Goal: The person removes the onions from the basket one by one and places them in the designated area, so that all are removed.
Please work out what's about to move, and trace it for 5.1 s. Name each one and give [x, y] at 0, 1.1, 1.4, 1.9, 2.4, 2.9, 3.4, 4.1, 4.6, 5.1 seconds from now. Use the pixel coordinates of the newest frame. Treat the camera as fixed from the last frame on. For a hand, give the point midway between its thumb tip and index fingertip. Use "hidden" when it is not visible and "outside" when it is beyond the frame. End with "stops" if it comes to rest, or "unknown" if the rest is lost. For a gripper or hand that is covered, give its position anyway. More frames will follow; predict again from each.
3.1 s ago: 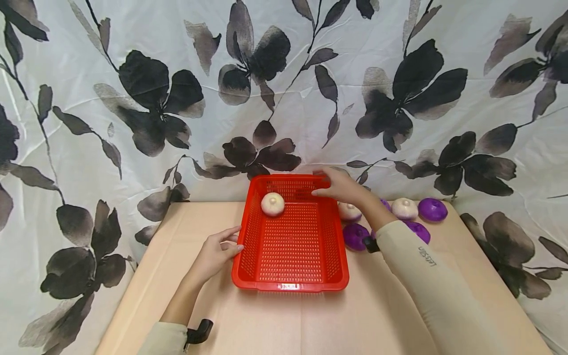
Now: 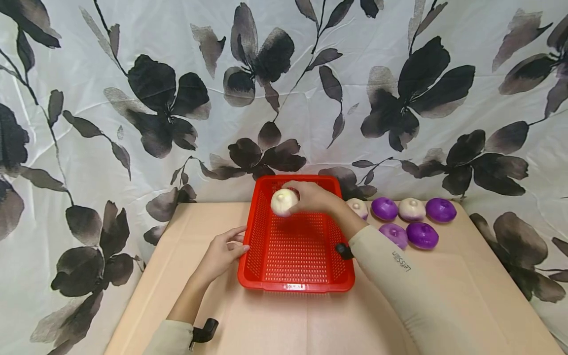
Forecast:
white onion: [284, 202] [364, 220] [393, 221] [433, 215] [460, 222] [456, 232] stops
right hand: [282, 203] [363, 220] [394, 220] [435, 214] [464, 221] [465, 231] stops

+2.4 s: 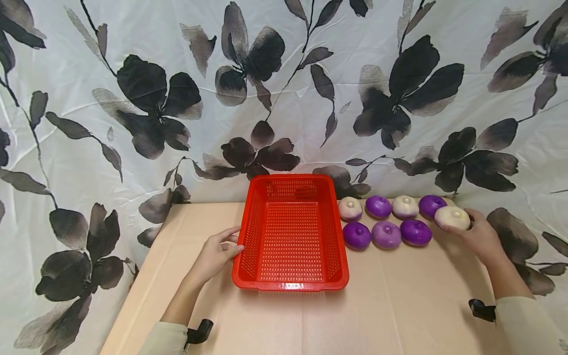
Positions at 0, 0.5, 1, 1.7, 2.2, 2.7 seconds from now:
white onion: [452, 219] [448, 228] stops
right hand: [456, 218] [457, 228] stops

